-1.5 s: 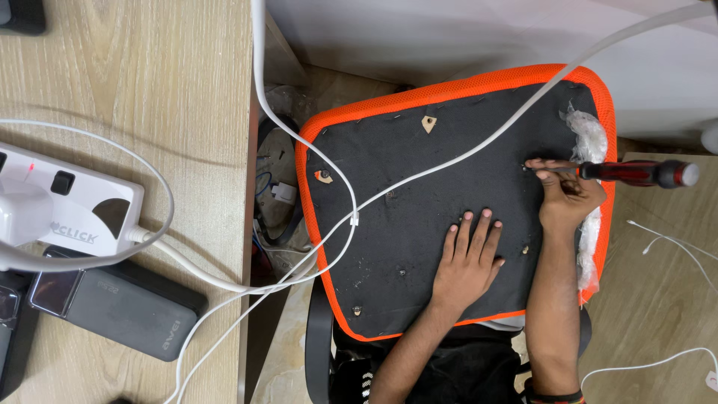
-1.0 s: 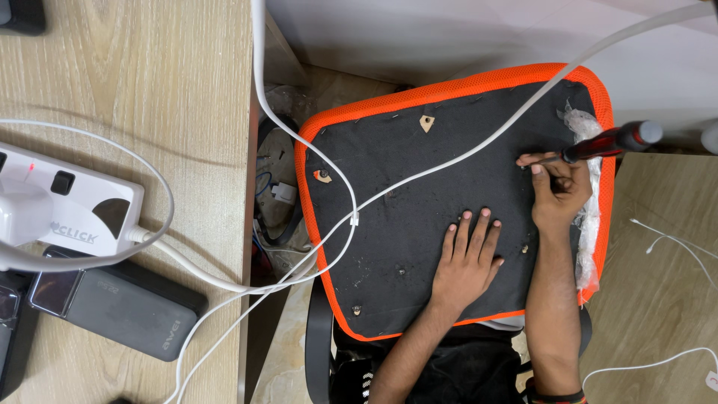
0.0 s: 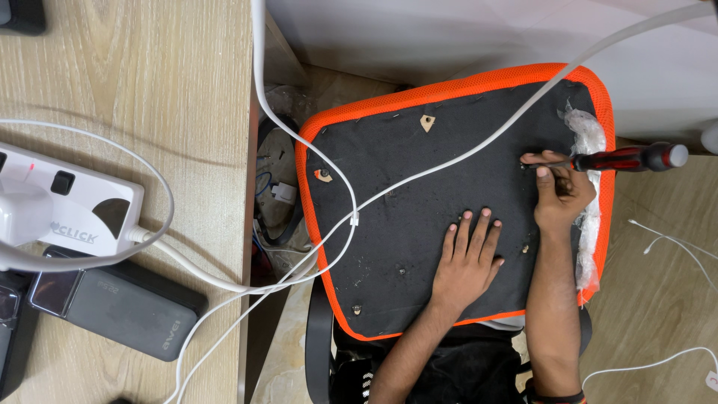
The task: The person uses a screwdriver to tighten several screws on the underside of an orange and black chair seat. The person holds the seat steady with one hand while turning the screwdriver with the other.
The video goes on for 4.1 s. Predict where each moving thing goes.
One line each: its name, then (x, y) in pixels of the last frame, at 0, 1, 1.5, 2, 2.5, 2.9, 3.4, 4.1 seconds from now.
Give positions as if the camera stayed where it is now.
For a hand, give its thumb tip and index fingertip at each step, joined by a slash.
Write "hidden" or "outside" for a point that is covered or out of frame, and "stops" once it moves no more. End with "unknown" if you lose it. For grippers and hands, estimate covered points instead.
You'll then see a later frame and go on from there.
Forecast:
red and black screwdriver: (606, 160) (610, 174) (612, 171) (616, 174) (644, 178) (627, 183) stops
right hand: (540, 164)/(547, 155) (539, 160)/(546, 163) (542, 161)/(554, 155) (573, 170)/(595, 150) (652, 189)/(639, 172) (621, 184)/(628, 169) (613, 193)/(633, 176) (613, 192)/(626, 178)

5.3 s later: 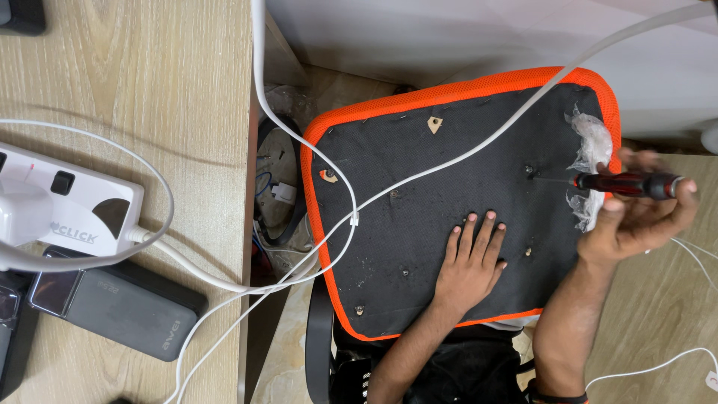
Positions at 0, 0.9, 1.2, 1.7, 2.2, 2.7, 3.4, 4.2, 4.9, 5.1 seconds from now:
red and black screwdriver: (610, 183) (607, 192) (621, 189) (620, 186) (587, 188) (589, 187) (582, 194) (608, 201) (568, 197) (580, 199)
left hand: (504, 261)/(500, 227) (505, 261)/(500, 226) (505, 261)/(500, 226) (504, 261)/(499, 227) (504, 260)/(499, 226) (504, 261)/(499, 226) (504, 260)/(499, 226) (503, 261)/(498, 227) (496, 261)/(485, 219) (486, 258)/(474, 213)
right hand: (605, 192)/(687, 187) (613, 205)/(687, 189) (656, 203)/(712, 191) (655, 198)/(713, 186) (594, 196)/(631, 179) (594, 192)/(629, 189) (586, 210)/(611, 195) (636, 204)/(698, 215) (610, 193)/(610, 165) (626, 191)/(601, 162)

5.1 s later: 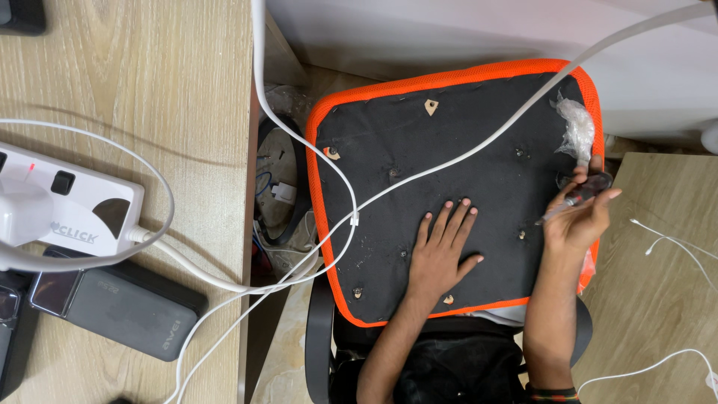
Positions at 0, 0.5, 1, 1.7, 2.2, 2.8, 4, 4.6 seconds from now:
red and black screwdriver: (577, 198) (570, 231) (595, 252) (588, 255) (586, 253) (545, 240) (587, 237) (614, 232)
orange and black chair seat: (454, 193) (457, 191) (456, 191) (455, 191) (455, 190) (455, 189) (459, 192) (483, 192)
left hand: (484, 256)/(471, 211) (446, 225)/(424, 193) (457, 239)/(433, 197) (459, 241)/(435, 199) (460, 244)/(437, 200) (461, 243)/(440, 199) (408, 258)/(410, 222) (430, 251)/(437, 222)
right hand: (622, 189)/(597, 161) (663, 232)/(612, 229) (648, 259)/(630, 260) (604, 268)/(604, 267) (592, 257)/(589, 258) (513, 234)/(514, 233) (563, 223)/(559, 217) (574, 231)/(579, 228)

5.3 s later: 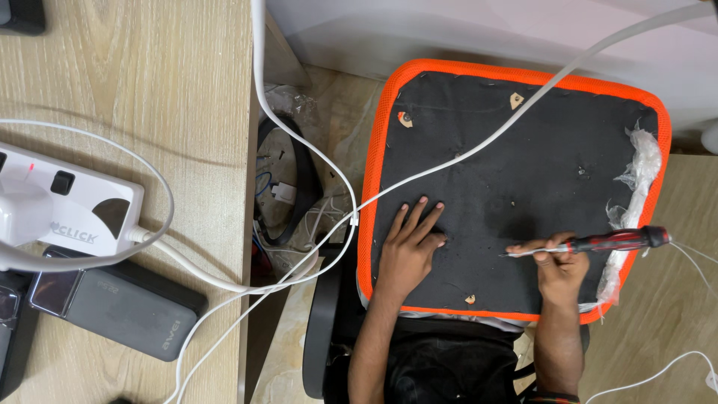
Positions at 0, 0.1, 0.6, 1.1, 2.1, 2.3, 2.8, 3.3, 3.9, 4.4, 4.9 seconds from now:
red and black screwdriver: (589, 244) (567, 248) (511, 250) (471, 259) (474, 291) (464, 292) (455, 280) (461, 283) (470, 275) (464, 264) (473, 261)
right hand: (539, 250)/(548, 245) (517, 249)/(526, 243) (465, 245)/(471, 241) (443, 249)/(449, 246) (455, 320)/(462, 294) (429, 300)/(453, 296) (457, 301)/(457, 271) (482, 274)/(446, 279) (454, 271)/(449, 270) (456, 265)/(445, 251) (461, 254)/(454, 252)

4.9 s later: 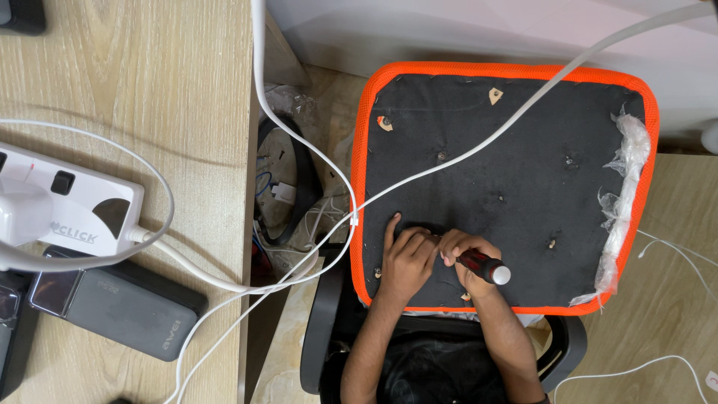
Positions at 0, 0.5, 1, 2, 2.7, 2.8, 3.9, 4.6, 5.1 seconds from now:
red and black screwdriver: (473, 261) (468, 267) (466, 267) (460, 259) (453, 260) (459, 255) (468, 253) (452, 257) (450, 263)
left hand: (436, 243)/(435, 245) (436, 243)/(433, 244) (440, 244)/(436, 243) (432, 246)/(433, 239) (434, 245)/(434, 222) stops
right hand: (462, 255)/(455, 253) (429, 263)/(441, 246) (434, 251)/(447, 249) (442, 245)/(439, 244) (435, 250)/(439, 246) (431, 254)/(439, 246) (443, 248)/(439, 242) (431, 254)/(437, 246) (431, 253)/(437, 248)

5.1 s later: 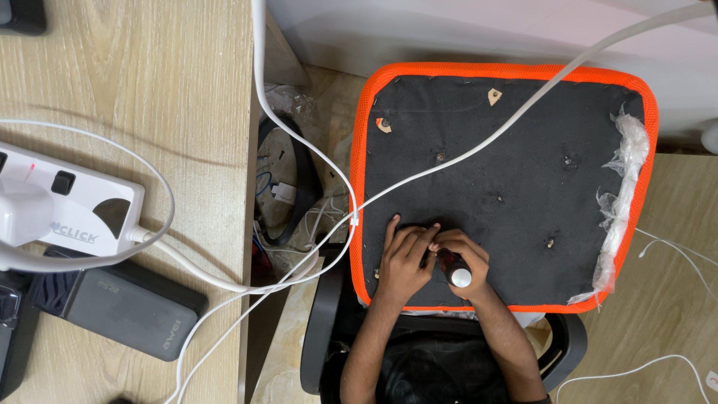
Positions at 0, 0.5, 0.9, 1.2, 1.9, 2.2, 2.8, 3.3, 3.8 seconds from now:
red and black screwdriver: (450, 263) (469, 259) (467, 261) (468, 251) (463, 254) (469, 260) (465, 244) (464, 245) (468, 259)

